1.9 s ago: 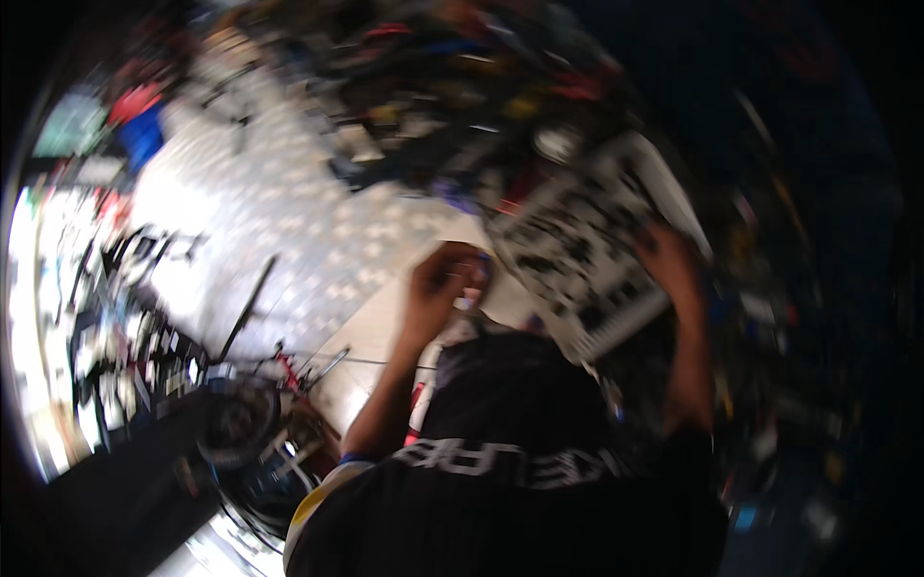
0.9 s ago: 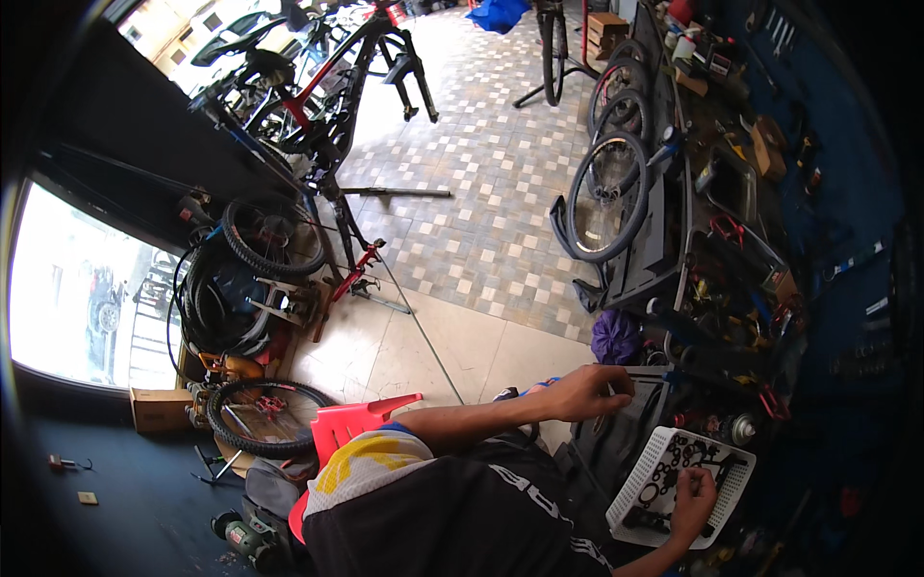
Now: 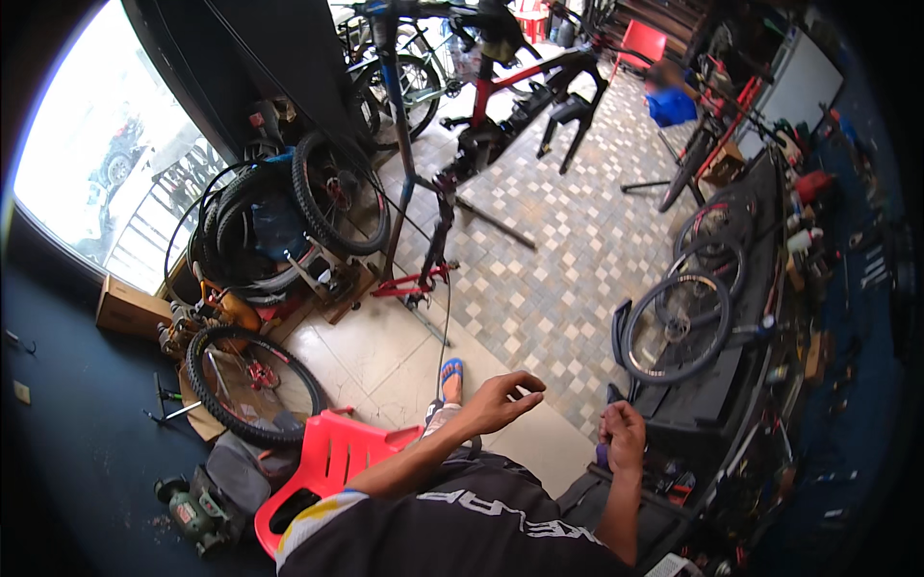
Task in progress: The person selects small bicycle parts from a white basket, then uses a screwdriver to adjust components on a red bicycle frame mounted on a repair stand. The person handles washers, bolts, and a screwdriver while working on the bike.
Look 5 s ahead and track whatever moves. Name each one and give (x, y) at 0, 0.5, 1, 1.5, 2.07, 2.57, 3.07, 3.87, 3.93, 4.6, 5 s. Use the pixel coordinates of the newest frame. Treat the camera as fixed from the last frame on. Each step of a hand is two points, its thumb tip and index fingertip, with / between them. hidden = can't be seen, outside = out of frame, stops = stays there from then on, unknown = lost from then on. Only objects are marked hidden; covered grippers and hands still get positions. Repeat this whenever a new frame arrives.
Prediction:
left hand: (540, 397)/(539, 389) (427, 213)/(430, 209) (454, 147)/(439, 139) (466, 139)/(464, 133) (464, 140)/(463, 132) (457, 161)/(456, 152) (469, 191)/(468, 188) (589, 298)/(583, 292) (588, 298)/(580, 293) (591, 283)/(588, 279) (605, 282)/(606, 278)
right hand: (609, 405)/(605, 413) (537, 241)/(538, 243) (517, 140)/(513, 156) (528, 151)/(525, 157) (529, 150)/(525, 158) (528, 156)/(530, 159) (541, 166)/(538, 178) (587, 273)/(573, 284) (586, 275)/(572, 285) (595, 284)/(592, 271) (610, 282)/(616, 267)

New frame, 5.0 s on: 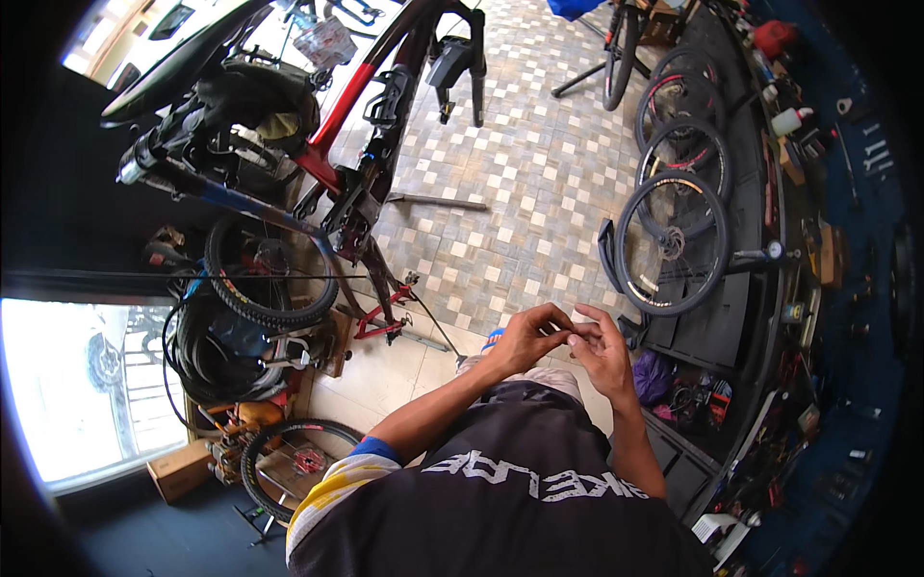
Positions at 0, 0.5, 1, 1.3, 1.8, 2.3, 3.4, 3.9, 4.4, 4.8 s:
left hand: (567, 335)/(568, 325) (581, 365)/(580, 356) (648, 453)/(647, 455) (670, 507)/(654, 510) (685, 526)/(672, 524) (684, 516)/(671, 519) (677, 523)/(664, 524) (673, 520)/(661, 521) (677, 454)/(670, 461) (595, 313)/(605, 308)
right hand: (571, 340)/(576, 308) (615, 397)/(624, 383) (653, 532)/(657, 526) outside outside outside outside outside (753, 562)/(756, 555) (605, 333)/(603, 324)

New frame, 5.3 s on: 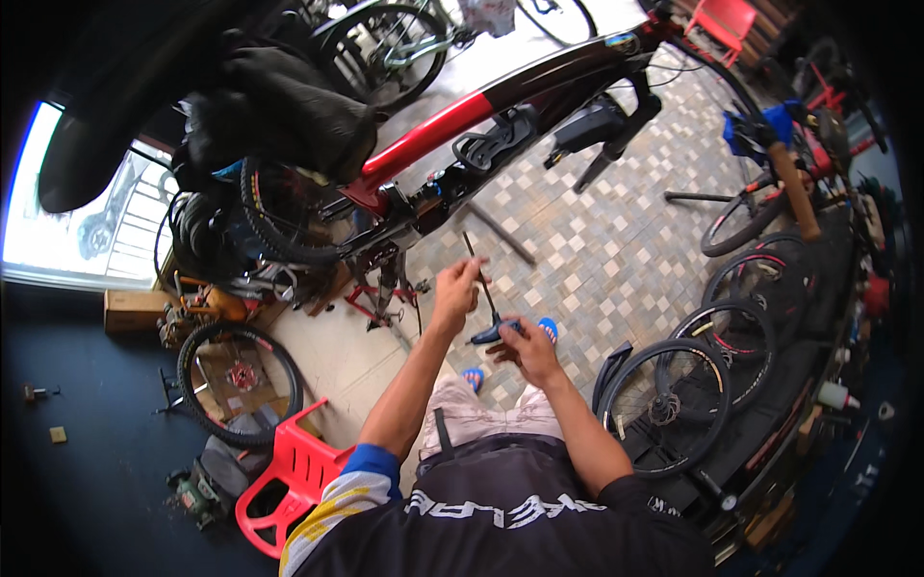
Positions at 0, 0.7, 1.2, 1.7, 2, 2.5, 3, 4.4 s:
blue T-handle hex wrench: (488, 299) (486, 263) (478, 269) (481, 265) (494, 277) (505, 280) (495, 282) (487, 268)
left hand: (476, 259)/(486, 261) (468, 228)/(473, 240) (466, 235)/(471, 244) (464, 233)/(477, 242) (470, 231)/(467, 237) (463, 244)/(468, 249) (465, 245)/(469, 246) (453, 224)/(466, 229)
right hand: (503, 328)/(498, 318) (513, 283)/(488, 289) (484, 301)/(479, 288) (485, 266)/(478, 273) (478, 270)/(481, 275) (485, 259)/(477, 267) (481, 271)/(488, 270) (482, 260)/(473, 264)

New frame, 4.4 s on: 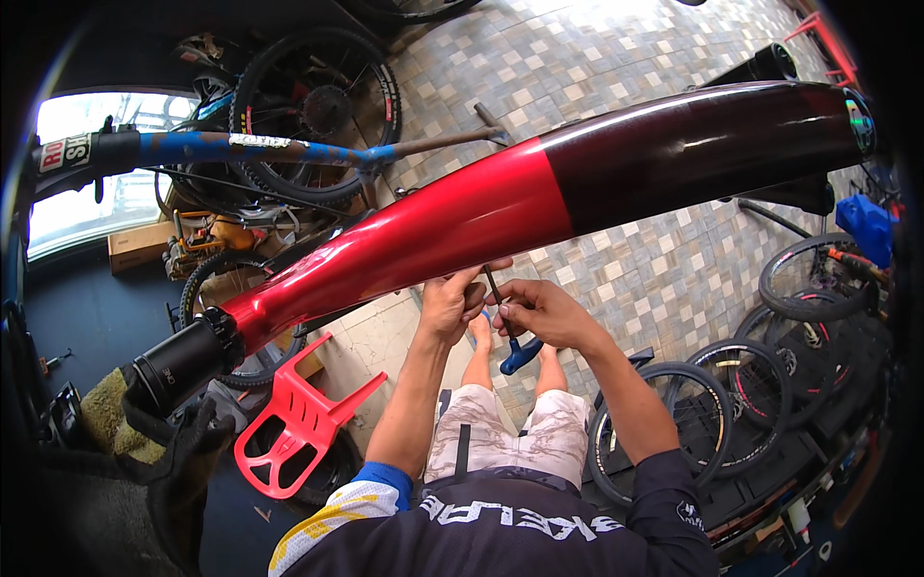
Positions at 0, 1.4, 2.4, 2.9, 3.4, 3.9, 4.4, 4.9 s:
blue T-handle hex wrench: (507, 320) (579, 342) (566, 360) (594, 393) (621, 430) (601, 393) (618, 387) (616, 379)
short black pivot bolt: hidden (517, 296) (544, 352) (527, 363) (537, 379) (543, 364) (515, 341) (531, 345)
thin black ring washer: hidden hidden hidden (540, 381) (572, 395) (548, 377) (553, 370) (567, 342)
left hand: (472, 251)/(491, 251) (513, 312)/(518, 281) (552, 368)/(541, 334) (530, 376)/(530, 349) (526, 378)/(535, 367) (529, 378)/(533, 362) (499, 347)/(510, 315) (511, 350)/(524, 320)
right hand: (504, 306)/(491, 303) (532, 339)/(542, 326) (512, 363)/(525, 340) (535, 390)/(552, 380) (562, 411)/(582, 402) (549, 386)/(565, 373) (564, 380)/(572, 346) (572, 356)/(581, 338)

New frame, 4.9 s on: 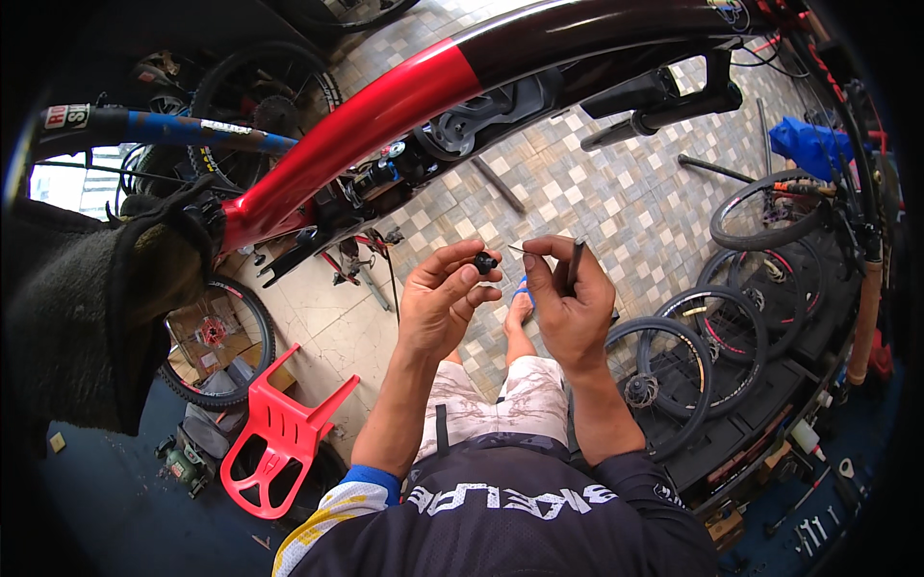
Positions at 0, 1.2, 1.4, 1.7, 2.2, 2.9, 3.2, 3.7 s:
blue T-handle hex wrench: (572, 277) (548, 281) (550, 276) (543, 273) (533, 272) (522, 292) (521, 290) (527, 282)
short black pivot bolt: (485, 263) (492, 270) (493, 273) (496, 285) (501, 293) (504, 314) (504, 310) (502, 298)
thin black ring washer: (517, 250) (498, 273) (499, 276) hidden hidden hidden hidden hidden
left hand: (467, 268)/(475, 242) (482, 276)/(484, 255) (482, 277)/(483, 257) (484, 283)/(488, 265) (493, 290)/(494, 273) (493, 309)/(498, 295) (492, 304)/(501, 292) (494, 296)/(498, 278)
right hand: (525, 263)/(529, 241) (501, 288)/(509, 267) (505, 284)/(510, 271) (508, 281)/(517, 275) (512, 287)/(525, 275) (518, 306)/(525, 293) stops

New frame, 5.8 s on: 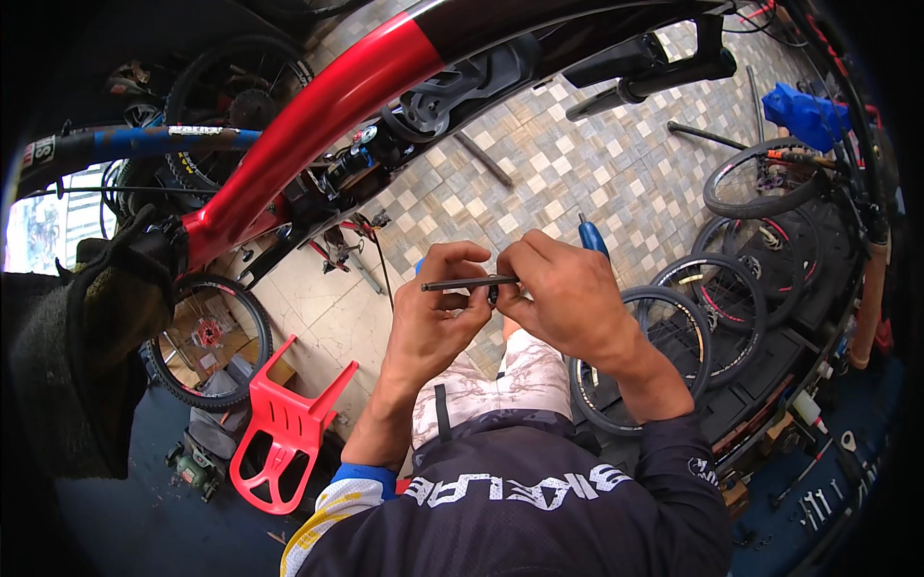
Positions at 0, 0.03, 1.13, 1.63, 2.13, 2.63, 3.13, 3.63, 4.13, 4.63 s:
blue T-handle hex wrench: (502, 280) (502, 282) (505, 266) (528, 255) (544, 255) (543, 258) (548, 267) (553, 271) (549, 274) (545, 275)
short black pivot bolt: (492, 296) (492, 296) (488, 278) (488, 274) (487, 272) (486, 272) (494, 272) stops
left hand: (484, 289)/(477, 253) (484, 291)/(477, 254) (480, 273)/(469, 250) (477, 272)/(467, 253) (474, 270)/(464, 256) (477, 266)/(474, 248) (481, 273)/(473, 264) (486, 278)/(480, 266) (488, 288)/(485, 259) (489, 299)/(486, 255)
right hand: (501, 294)/(514, 273) (502, 295)/(515, 275) (505, 285)/(511, 262) (504, 283)/(512, 272) (494, 276)/(499, 272) (493, 279)/(496, 273) (497, 283)/(499, 274) (499, 288)/(501, 278) (517, 276)/(502, 275) (509, 279)/(498, 277)

